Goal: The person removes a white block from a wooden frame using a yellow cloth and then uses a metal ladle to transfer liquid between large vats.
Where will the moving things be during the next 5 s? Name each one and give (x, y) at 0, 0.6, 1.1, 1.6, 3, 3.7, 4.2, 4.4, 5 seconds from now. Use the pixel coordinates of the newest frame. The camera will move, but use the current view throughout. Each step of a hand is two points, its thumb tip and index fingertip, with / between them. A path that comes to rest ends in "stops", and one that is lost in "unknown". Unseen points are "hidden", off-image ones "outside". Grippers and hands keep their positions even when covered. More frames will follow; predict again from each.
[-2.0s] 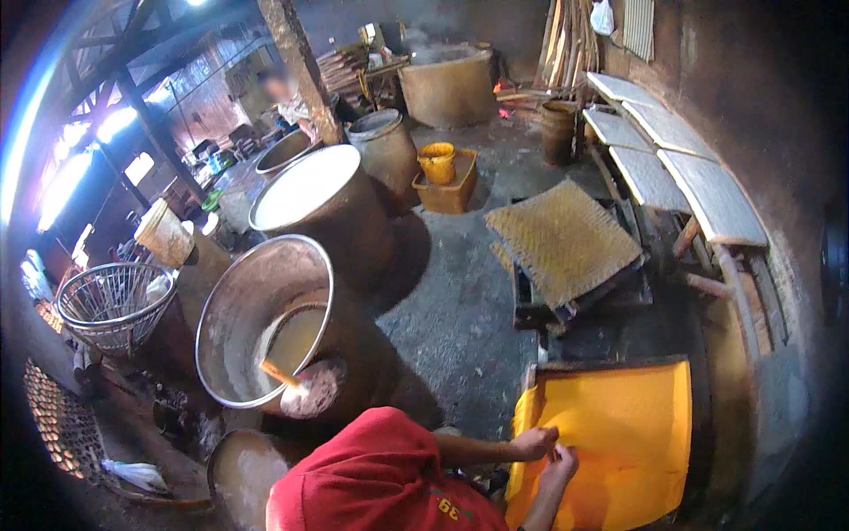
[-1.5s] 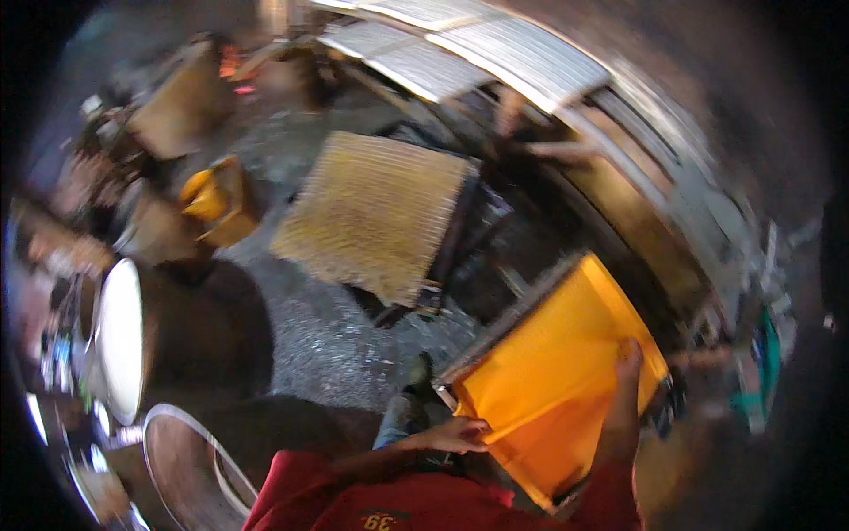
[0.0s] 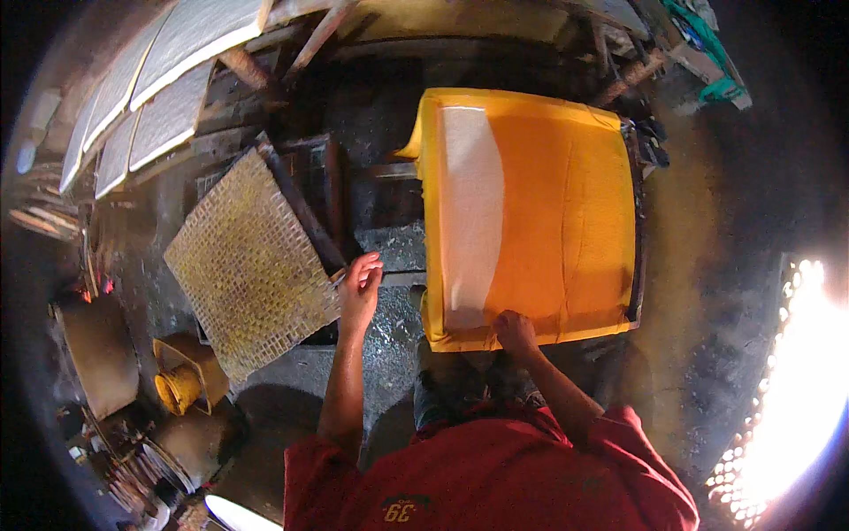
yellow cloth: (544, 219) (557, 206) (683, 256) (524, 99) (524, 99) (520, 118) (575, 104) (549, 96) (515, 103)
white tofu block: (475, 219) (475, 219) (475, 219) (475, 219) (475, 219) (475, 219) (475, 219) (475, 219) (522, 210)
left hand: (379, 270)/(376, 256) (537, 128)/(535, 129) (728, 124)/(722, 122) (664, 287)/(656, 289) (373, 319)/(373, 318) (469, 97)/(465, 96) (463, 111)/(462, 112) (457, 77)/(454, 78) (418, 216)/(401, 205)
right hand: (493, 321)/(500, 321) (663, 350)/(660, 347) (724, 381)/(726, 382) (581, 324)/(580, 325) (638, 303)/(635, 302) (590, 110)/(588, 102) (640, 74)/(640, 70) (627, 67)/(624, 68) (630, 165)/(624, 165)

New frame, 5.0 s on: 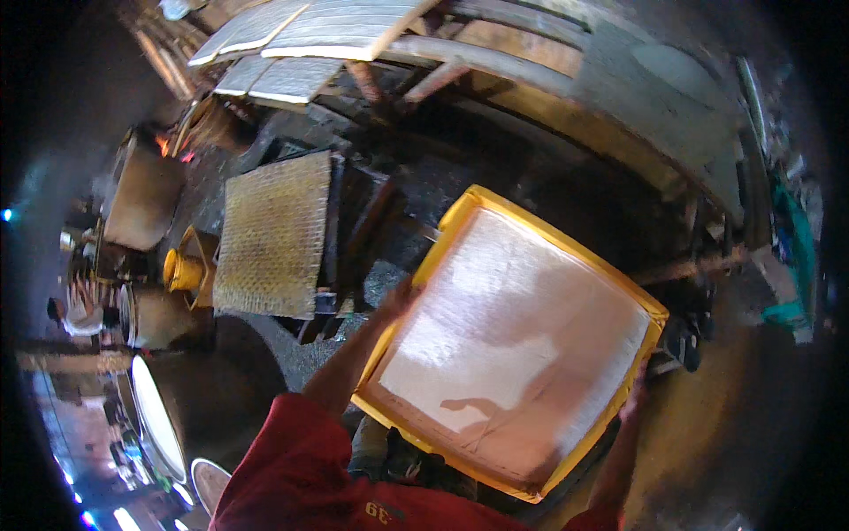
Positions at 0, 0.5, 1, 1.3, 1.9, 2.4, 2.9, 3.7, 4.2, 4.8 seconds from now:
yellow cloth: (564, 246) (436, 272) stops
dark wooden board with battens: hidden hidden (275, 205) (275, 205) (275, 205) (267, 227) (215, 331) (429, 348) (517, 338) (522, 331)
left hand: (421, 290)/(419, 272) (372, 399)/(376, 381) (230, 400)/(233, 395) (220, 382)/(224, 379) (234, 409)/(235, 400) (231, 380)/(234, 378) (233, 393)/(242, 394) (295, 346)/(296, 350) (394, 333)/(388, 335) (454, 329)/(452, 297)
right hand: (643, 363)/(640, 360) (421, 381)/(426, 375) (304, 345)/(309, 344) (216, 260)/(218, 256) (286, 227)/(302, 225) (258, 251)/(273, 246) (180, 297)/(184, 296) (465, 479)/(470, 472) (572, 460)/(570, 453) (571, 398)/(599, 387)

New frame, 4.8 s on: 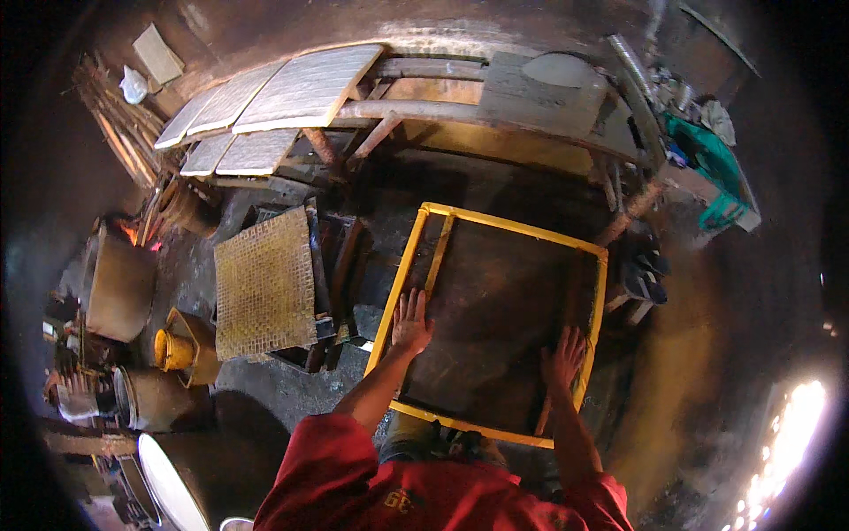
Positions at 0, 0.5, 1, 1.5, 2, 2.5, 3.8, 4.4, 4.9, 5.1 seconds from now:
yellow cloth: (511, 226) (511, 226) (429, 321) (430, 321) (461, 306) (463, 308) (525, 337) (550, 342) (404, 339) (370, 393)
wooden mold frame with grid bottom: (491, 321) (491, 321) (491, 321) (491, 321) (491, 321) (493, 325) (538, 358) (588, 357) (530, 340) (493, 314)
dark wooden board with battens: (494, 323) (517, 336) (555, 358) (555, 358) (555, 358) (555, 358) (565, 372) (626, 307) hidden hidden
left hand: (432, 320)/(422, 293) (437, 323)/(428, 297) (393, 372)/(392, 365) (378, 385)/(386, 387) (441, 438)/(440, 424) (406, 318)/(392, 322) (607, 405)/(600, 375) (667, 366)/(648, 320) (382, 421)/(411, 408) (383, 440)/(405, 433)
right hand: (552, 346)/(570, 327) (557, 352)/(576, 335) (419, 244)/(422, 239) (424, 214)/(435, 215) (553, 207)/(552, 208) (579, 394)/(582, 389) (611, 415)/(601, 407) (701, 377)/(702, 360) (372, 419)/(365, 392) (380, 420)/(366, 396)

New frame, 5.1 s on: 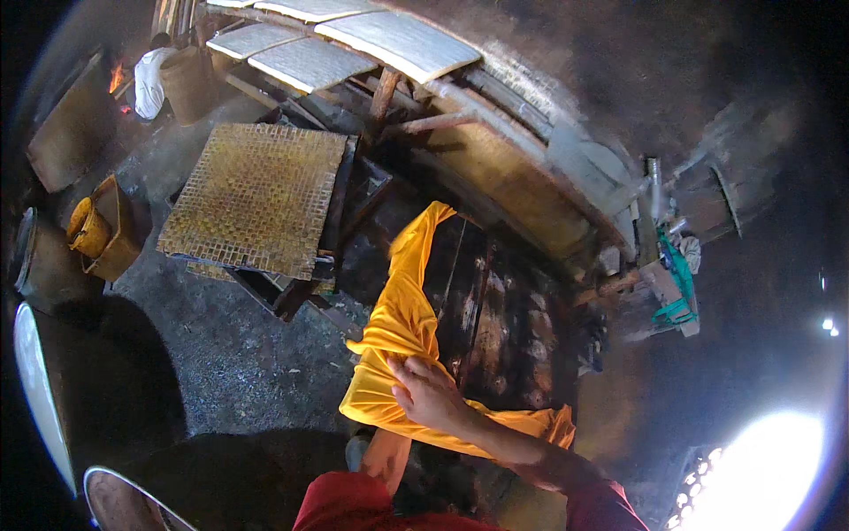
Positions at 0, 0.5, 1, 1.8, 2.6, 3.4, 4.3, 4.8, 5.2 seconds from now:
yellow cloth: (405, 352) (381, 379) (334, 397) (446, 334) stops
wooden mold frame with grid bottom: (497, 319) (482, 332) (458, 350) (462, 342) (464, 344) (421, 287) (226, 172) (263, 178) (275, 181)
left hand: (346, 420)/(365, 419) (379, 340)/(367, 306) (285, 393)/(291, 374) (418, 250)/(401, 248) (376, 350)/(367, 360) (299, 301)/(316, 315) (148, 183)/(167, 177) (260, 279)/(225, 268) (257, 282)/(230, 264)
right hand: (399, 388)/(394, 355) (512, 430)/(523, 405) (438, 480)/(438, 472) (546, 402)/(537, 402) (517, 359)/(513, 357) (573, 294)/(588, 283) (235, 284)/(244, 258) (270, 318)/(265, 292) (427, 378)/(430, 365)

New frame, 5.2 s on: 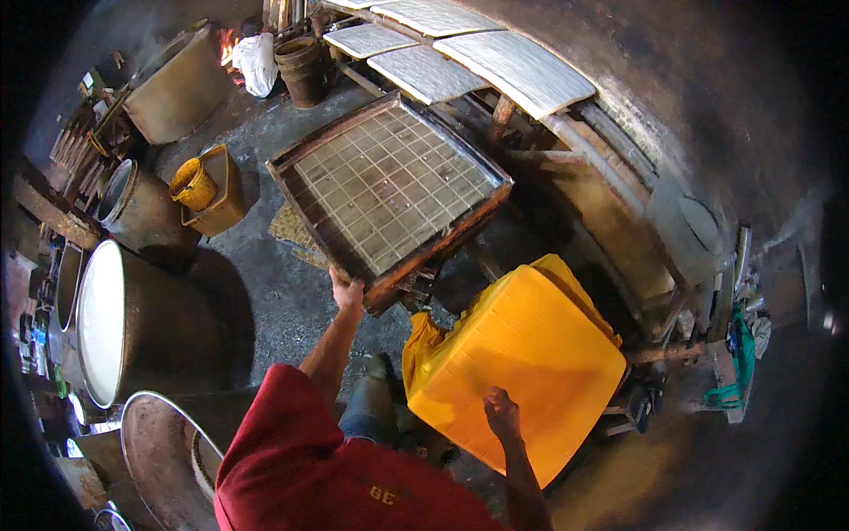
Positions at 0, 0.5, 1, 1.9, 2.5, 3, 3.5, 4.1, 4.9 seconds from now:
yellow cloth: (520, 369) (520, 369) (520, 386) (503, 366) (516, 367) (596, 395) (647, 446) (647, 380) (602, 368)
white tofu block: hidden hidden hidden hidden (489, 327) (489, 327) (489, 327) (489, 327) (520, 352)
left hand: (360, 280)/(338, 259) (363, 295)/(336, 270) (360, 293)/(330, 275) (397, 370)/(399, 364) (396, 426)/(394, 417) (545, 530)/(562, 508) outside (631, 510)/(621, 503) (369, 514)/(373, 510)
right hand: (486, 400)/(492, 389) (498, 274)/(500, 266) (473, 306)/(476, 298) (528, 235)/(531, 228) (631, 231)/(624, 222) (740, 345)/(733, 330) (768, 433)/(765, 420) (765, 378)/(758, 370) (565, 452)/(556, 445)

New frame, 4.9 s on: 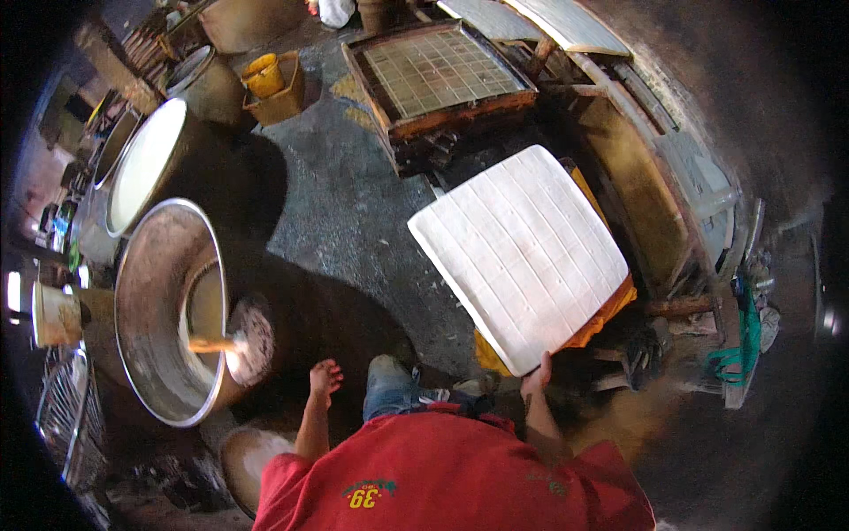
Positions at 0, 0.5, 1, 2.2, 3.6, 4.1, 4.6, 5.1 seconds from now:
yellow cloth: (597, 319) (597, 319) (597, 319) (597, 319) (597, 319) (520, 298) (530, 308) (546, 305)
white tofu block: (520, 255) (510, 256) (497, 270) (494, 130) (430, 56) stops
left hand: (327, 360)/(333, 360) (398, 210)/(394, 202) (484, 191)/(473, 181) (451, 70)/(440, 78) (483, 46)/(486, 39) (500, 289)/(482, 302) (501, 289)/(496, 298) (503, 300)/(501, 309)
right hand: (548, 352)/(540, 347) (534, 352)/(533, 353) (564, 320)/(563, 319) (583, 174)/(586, 182) (529, 268)/(529, 271) (504, 315)/(492, 316) (514, 309)/(503, 312) (512, 317)/(499, 319)

